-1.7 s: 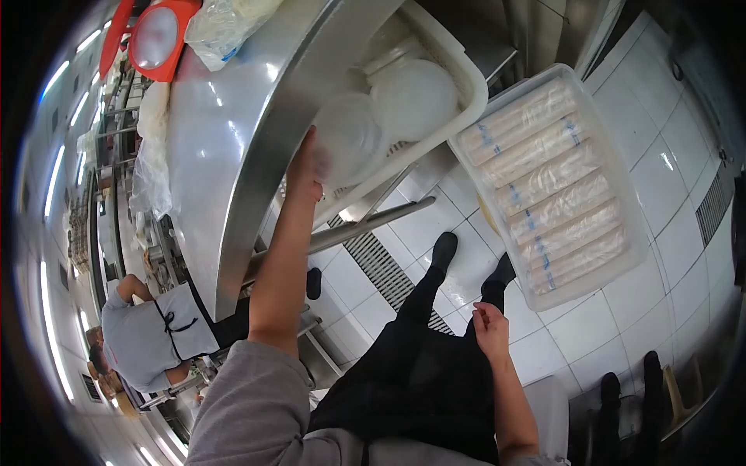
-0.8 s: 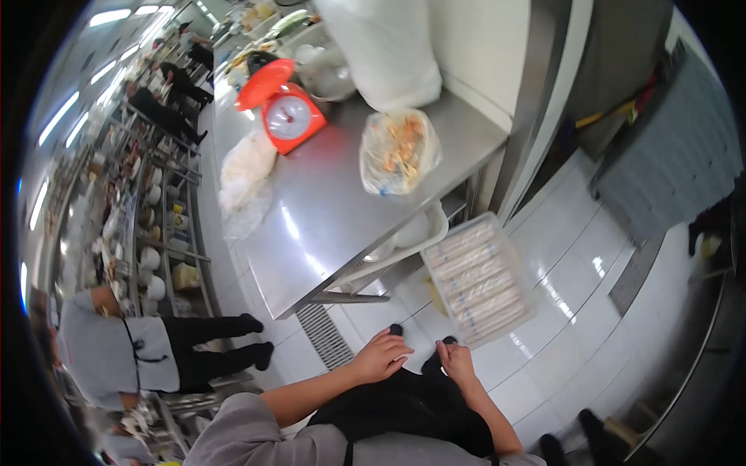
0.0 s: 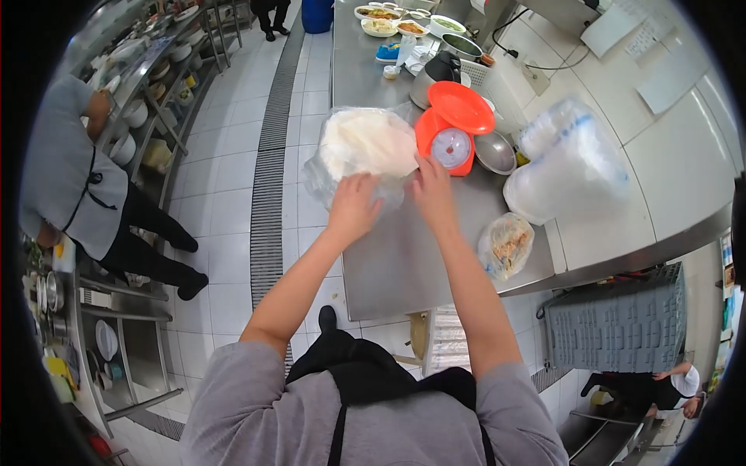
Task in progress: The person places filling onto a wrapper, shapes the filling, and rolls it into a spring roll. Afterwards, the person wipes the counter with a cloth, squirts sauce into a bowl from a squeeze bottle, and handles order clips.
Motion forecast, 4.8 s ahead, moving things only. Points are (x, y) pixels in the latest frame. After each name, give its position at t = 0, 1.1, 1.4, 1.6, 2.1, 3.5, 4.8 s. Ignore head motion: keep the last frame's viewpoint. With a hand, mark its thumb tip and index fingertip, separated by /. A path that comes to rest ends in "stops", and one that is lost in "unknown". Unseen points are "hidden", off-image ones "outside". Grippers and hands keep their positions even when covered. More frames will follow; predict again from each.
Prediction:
round white spring roll wrapper: (368, 144) (441, 196) (421, 251) (427, 260) stops
small clear plastic filling bag: (506, 246) (506, 246) (506, 246) (506, 246) (504, 245) (449, 210) (435, 208)
orange-beige spring roll filling: (509, 246) (509, 246) (509, 246) (509, 246) (506, 249) (454, 228) (436, 233)
left hand: (374, 191)/(373, 170) (435, 244)/(441, 237) (410, 295)/(415, 282) (398, 267)/(401, 255) (477, 253)/(480, 236) (447, 163)/(444, 170) (436, 186)/(430, 196)
right hand: (417, 174)/(419, 161) (507, 222)/(505, 215) (476, 270)/(470, 263) (450, 276)/(447, 266) (528, 236)/(526, 235) (453, 190)/(451, 201) (464, 178)/(448, 177)

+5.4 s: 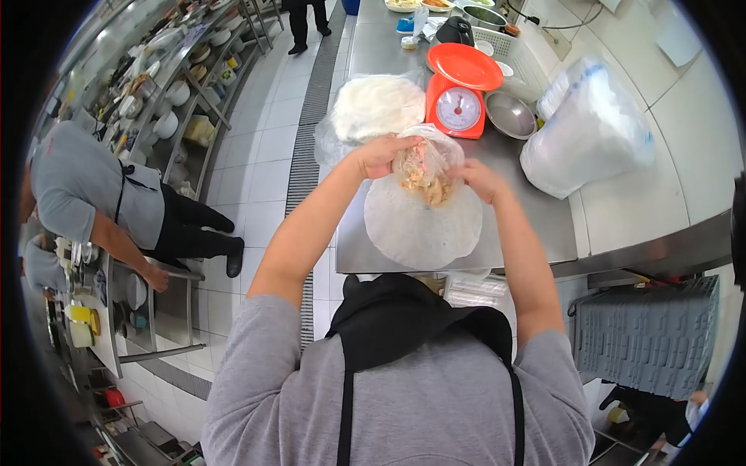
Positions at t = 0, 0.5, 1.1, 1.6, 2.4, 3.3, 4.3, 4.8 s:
small clear plastic filling bag: (427, 167) (429, 169) (426, 155) (416, 155) (402, 162) (411, 160) (406, 176) (409, 184)
orange-beige spring roll filling: (427, 184) (431, 190) (436, 221) stops
left hand: (419, 135)/(428, 144) (408, 131)/(411, 135) (405, 115)/(430, 120) (378, 123)/(414, 120) (363, 114)/(389, 111) (396, 130)/(410, 140) (395, 158)/(406, 159) (381, 159)/(407, 159)
right hand: (447, 165)/(443, 170) (464, 150)/(453, 148) (464, 158)/(471, 130) (426, 181)/(441, 141) (427, 199)/(431, 185) (412, 185)/(420, 167) (422, 190)/(427, 166) (446, 181)/(455, 176)

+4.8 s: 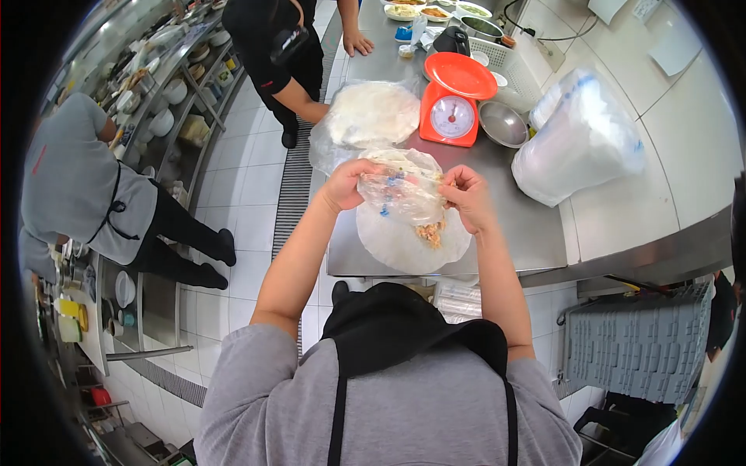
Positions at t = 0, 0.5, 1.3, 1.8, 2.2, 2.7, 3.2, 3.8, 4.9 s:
small clear plastic filling bag: (402, 186) (380, 193) (385, 188) (374, 189) (367, 170) (372, 174) (363, 176) (360, 170) (454, 248)
orange-beige spring roll filling: (430, 233) (430, 233) (430, 233) (430, 233) (430, 233) (430, 233) (430, 233) (417, 223) (430, 218)
left hand: (375, 161)/(401, 163) (387, 176)/(399, 183) (378, 154)/(388, 161) (355, 153)/(364, 161) (335, 146)/(354, 137) (347, 127)/(397, 125) (344, 135)/(395, 138) (359, 136)/(374, 137) (400, 205)/(404, 198)
right hand: (439, 185)/(447, 180) (430, 180)/(432, 179) (414, 192)/(419, 185) (445, 176)/(451, 174) (430, 209)/(430, 201) (439, 177)/(439, 170) (408, 139)/(408, 126) (426, 215)/(426, 207) (470, 260)/(476, 246)

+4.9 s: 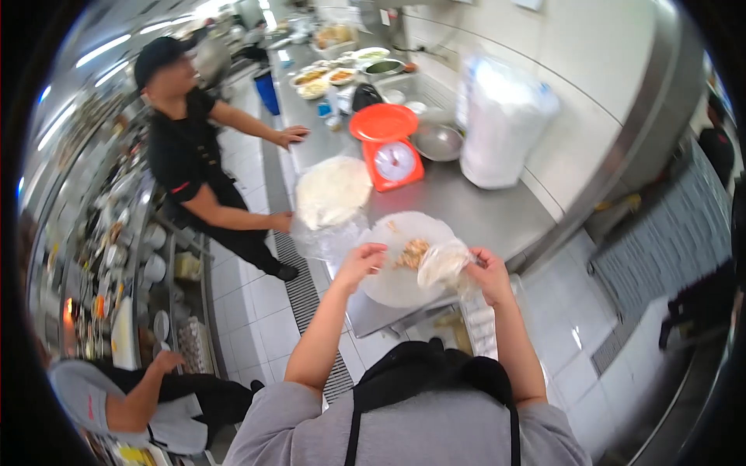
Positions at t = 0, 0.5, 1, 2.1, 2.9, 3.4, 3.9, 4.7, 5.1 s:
small clear plastic filling bag: (444, 264) (497, 415) outside hidden hidden hidden hidden hidden hidden
orange-beige spring roll filling: (411, 254) (411, 254) (411, 254) (414, 259) (405, 266) (401, 269) (408, 267) (402, 270) (412, 264)
left hand: (384, 254)/(386, 247) (429, 287)/(435, 277) (473, 323)/(480, 316) (403, 269)/(405, 258) (402, 268)/(400, 253) (398, 269)/(390, 252) (394, 279)/(385, 258) (404, 271)/(398, 261) (412, 276)/(403, 252)
right hand: (462, 267)/(461, 253) (503, 420)/(508, 421) outside (429, 259)/(427, 248) (413, 264)/(407, 256) (410, 272)/(397, 251) (389, 234)/(386, 226) (414, 272)/(409, 267) (423, 264)/(417, 257)

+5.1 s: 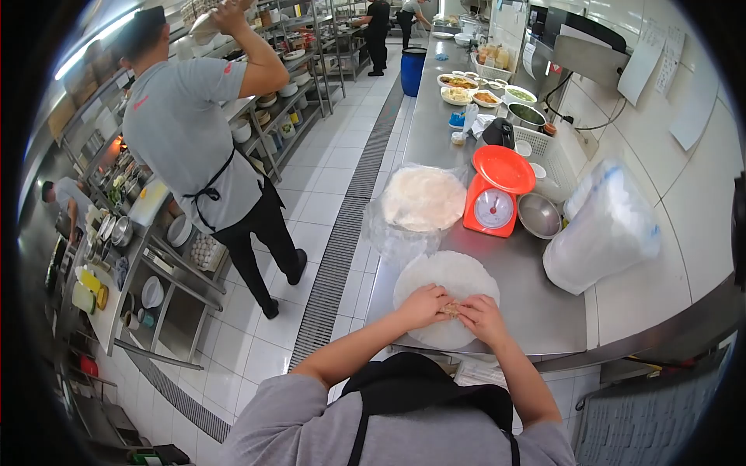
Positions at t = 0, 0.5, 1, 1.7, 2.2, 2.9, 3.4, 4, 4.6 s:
orange-beige spring roll filling: (451, 308) (450, 309) (432, 305) (425, 305) (418, 304) (435, 307) (446, 307) (457, 310) (449, 309)
left hand: (446, 319)/(452, 293) (431, 318)/(435, 289) (418, 309)/(424, 291) (417, 313)/(421, 294) (410, 308)/(412, 294) (426, 311)/(429, 297) (441, 314)/(442, 302) (445, 319)/(452, 297) (444, 317)/(445, 298)
right hand: (462, 315)/(462, 306) (463, 327)/(467, 297) (452, 311)/(453, 294) (426, 312)/(425, 299) (419, 311)/(420, 293) (437, 314)/(438, 298) (451, 316)/(451, 303) (463, 320)/(462, 302) (460, 315)/(461, 311)

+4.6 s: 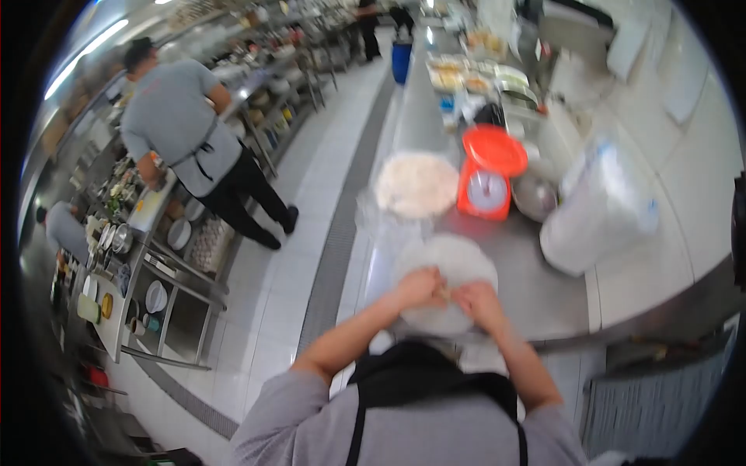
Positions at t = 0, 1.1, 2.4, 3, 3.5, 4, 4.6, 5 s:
orange-beige spring roll filling: (446, 294) (471, 295) (460, 296) (433, 293) stops
left hand: (441, 302)/(442, 283) (472, 302)/(477, 283) (462, 303)/(465, 285) (417, 299)/(421, 274) (386, 262)/(386, 250) (301, 228)/(303, 218) (308, 190)/(312, 181) (332, 147)/(335, 141)
right hand: (458, 299)/(458, 295) (481, 304)/(480, 290) (483, 303)/(484, 290) (450, 298)/(451, 284) (432, 282)/(435, 285) (441, 283)/(447, 278) (446, 278)/(448, 276) (445, 285)/(473, 284)

